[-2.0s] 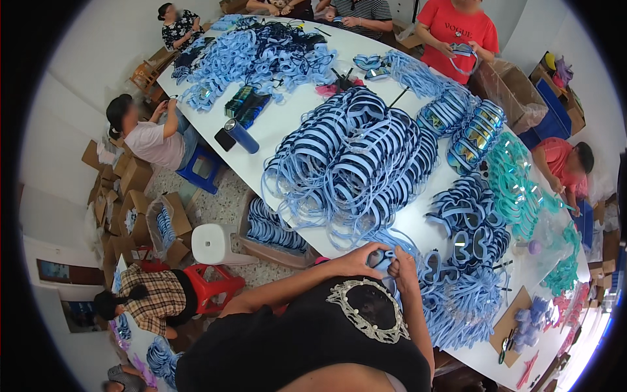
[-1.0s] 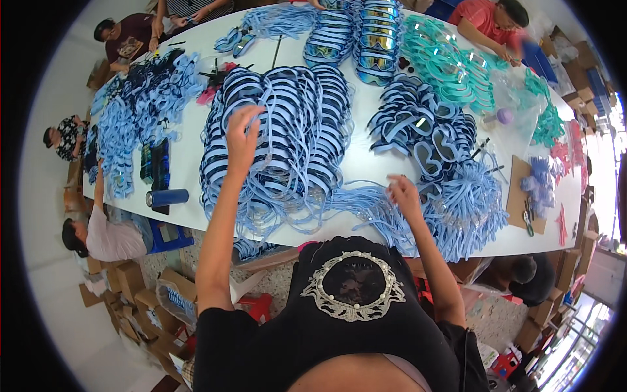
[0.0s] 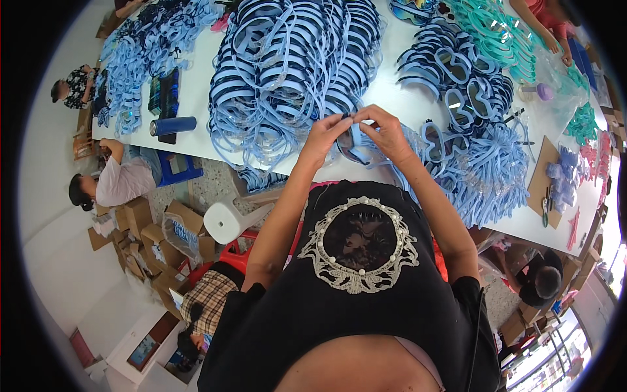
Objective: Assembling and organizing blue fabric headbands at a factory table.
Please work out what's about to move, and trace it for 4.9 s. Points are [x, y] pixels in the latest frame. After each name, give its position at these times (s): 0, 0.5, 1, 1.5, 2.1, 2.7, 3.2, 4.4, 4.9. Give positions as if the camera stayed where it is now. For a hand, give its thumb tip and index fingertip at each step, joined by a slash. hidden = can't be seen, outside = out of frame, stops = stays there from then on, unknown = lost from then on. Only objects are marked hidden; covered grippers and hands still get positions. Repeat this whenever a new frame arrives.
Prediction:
blue swim goggles: [355, 142] [339, 155] [351, 164] [357, 162] [344, 137] [314, 134] [244, 134] hidden hidden
blue swim goggles: hidden hidden hidden hidden hidden hidden hidden [339, 166] [355, 172]
light blue goggle strap: hidden [362, 162] [365, 170] [364, 167] [359, 153] [352, 150] [291, 151] hidden hidden
left hand: [349, 123]/[352, 119] [342, 155]/[342, 149] [355, 171]/[354, 160] [362, 170]/[359, 169] [331, 126]/[338, 120] [276, 120]/[290, 112] [210, 132]/[219, 124] [348, 160]/[347, 153] [357, 163]/[360, 170]
right hand: [361, 125]/[360, 119] [370, 163]/[372, 159] [363, 162]/[369, 159] [358, 157]/[368, 160] [362, 163]/[361, 158] [370, 159]/[367, 154] [428, 140]/[428, 138] [356, 157]/[363, 154] [359, 140]/[368, 153]

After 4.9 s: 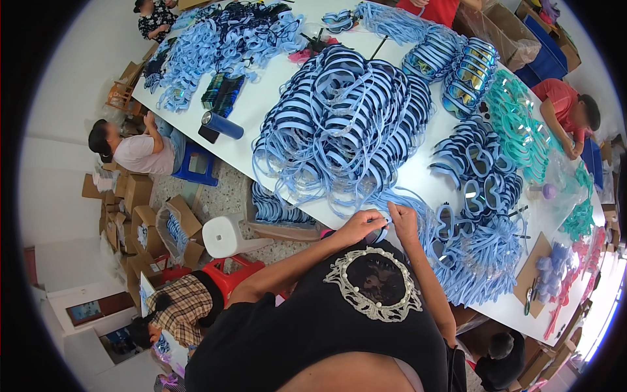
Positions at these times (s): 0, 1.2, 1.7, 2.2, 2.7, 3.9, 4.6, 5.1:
blue swim goggles: [378, 229] [337, 91] [338, 81] [341, 71] hidden hidden hidden hidden
blue swim goggles: hidden hidden hidden [481, 147] [482, 155] [389, 191] [334, 190] [368, 214]
light blue goggle strap: hidden hidden hidden hidden hidden hidden [352, 210] [392, 218]
left hand: [384, 222]/[383, 228] [317, 83]/[338, 99] [329, 71]/[339, 85] [328, 68]/[336, 77] [352, 135]/[356, 133] [392, 197]/[390, 187] [331, 194]/[328, 182] [370, 218]/[371, 213]
right hand: [388, 203]/[391, 217] [360, 54]/[362, 49] [357, 62]/[360, 60] [373, 71]/[376, 67] [491, 160]/[495, 155] [375, 221]/[372, 214] [362, 213]/[364, 209] [391, 217]/[390, 215]

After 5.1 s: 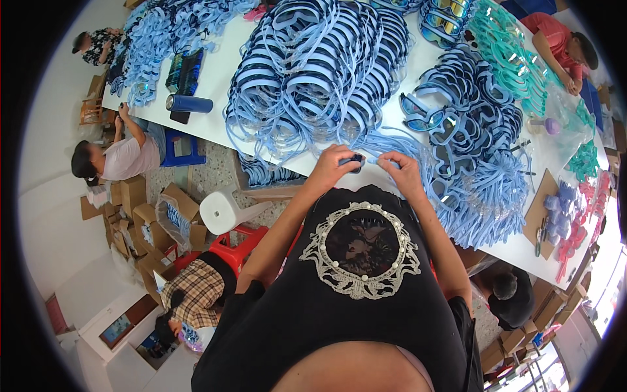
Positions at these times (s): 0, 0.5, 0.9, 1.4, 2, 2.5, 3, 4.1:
blue swim goggles: [353, 162] [364, 181] [366, 183] [369, 175] [359, 167] [340, 158] [327, 169] hidden
light blue goggle strap: [382, 163] [381, 180] [382, 183] hidden hidden [367, 172] [370, 171] hidden
left hand: [357, 166]/[357, 160] [369, 185]/[369, 182] [367, 184]/[371, 184] [377, 184]/[374, 178] [361, 147]/[362, 137] [329, 128]/[342, 123] [317, 138]/[330, 135] [354, 148]/[356, 142]
right hand: [380, 162]/[379, 159] [378, 177]/[375, 172] [380, 180]/[372, 177] [370, 164]/[380, 169] [373, 177]/[369, 179] [363, 189]/[363, 182] [371, 179]/[368, 174] [416, 130]/[424, 112]

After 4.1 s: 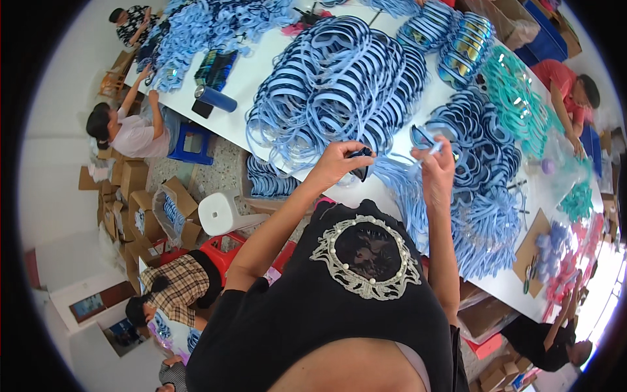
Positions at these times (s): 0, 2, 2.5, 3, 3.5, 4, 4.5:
blue swim goggles: [361, 162] [331, 58] [337, 49] hidden hidden hidden hidden
blue swim goggles: hidden [425, 152] [425, 152] [425, 153] [389, 151] [380, 162] [346, 164]
left hand: [369, 163]/[370, 158] [333, 68]/[342, 57] [357, 103]/[364, 97] [381, 166]/[387, 151] [385, 153]/[395, 136] [358, 179]/[368, 182] [346, 172]/[356, 162]
right hand: [425, 153]/[433, 139] [405, 166]/[397, 162] [454, 158]/[454, 147] [429, 158]/[431, 156] [402, 140]/[401, 150] [384, 146]/[378, 153] [372, 177]/[373, 170]

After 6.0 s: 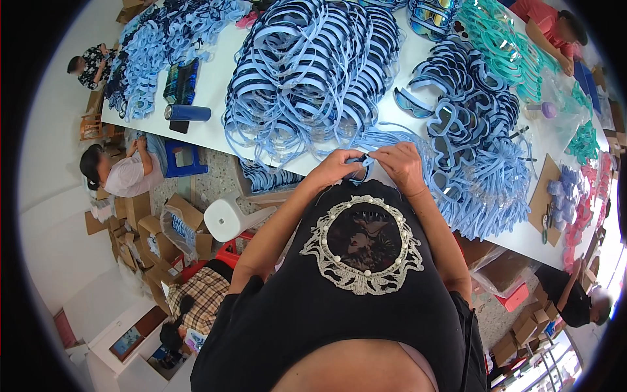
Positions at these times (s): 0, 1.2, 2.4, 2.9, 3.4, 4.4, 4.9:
blue swim goggles: [360, 167] [364, 168] [355, 146] [330, 143] [254, 147] hidden hidden
blue swim goggles: hidden hidden hidden hidden hidden [350, 145] [356, 157]
light blue goggle strap: [369, 167] [377, 175] [362, 162] [354, 163] [332, 149] hidden hidden
left hand: [362, 167]/[367, 161] [367, 175]/[365, 168] [343, 127]/[352, 126] [313, 115]/[328, 109] [211, 132]/[227, 132] [355, 147]/[354, 137] [357, 158]/[357, 154]
right hand: [380, 159]/[375, 154] [373, 166]/[376, 171] [363, 170]/[361, 166] [354, 176]/[351, 171] [380, 154]/[382, 163] [365, 136]/[370, 134] [362, 152]/[372, 152]

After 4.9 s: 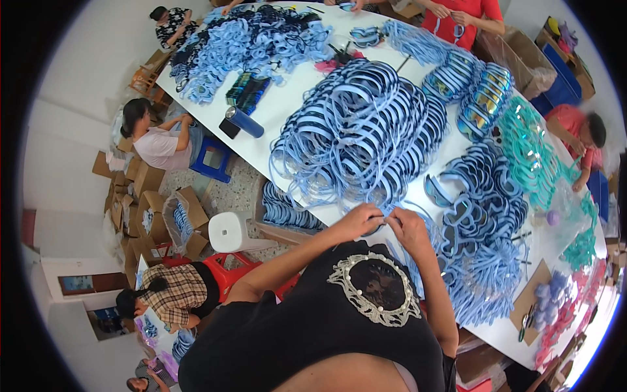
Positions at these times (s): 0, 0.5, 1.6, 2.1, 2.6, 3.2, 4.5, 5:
blue swim goggles: [382, 221] [371, 225] [360, 94] [357, 97] [357, 97] hidden hidden hidden
blue swim goggles: [436, 192] [436, 192] [436, 192] [436, 192] [432, 195] [413, 217] [375, 208] [372, 208]
left hand: [381, 223]/[381, 219] [376, 219]/[379, 215] [334, 100]/[336, 86] [346, 143]/[352, 133] [383, 209]/[392, 209] [384, 221]/[390, 219] [367, 211]/[366, 207] [375, 214]/[377, 208]
right hand: [388, 219]/[396, 221] [387, 204]/[385, 220] [376, 110]/[385, 97] [432, 197]/[433, 191] [445, 204]/[445, 199] [421, 217]/[416, 216] [393, 237]/[394, 237] [398, 236]/[400, 236]

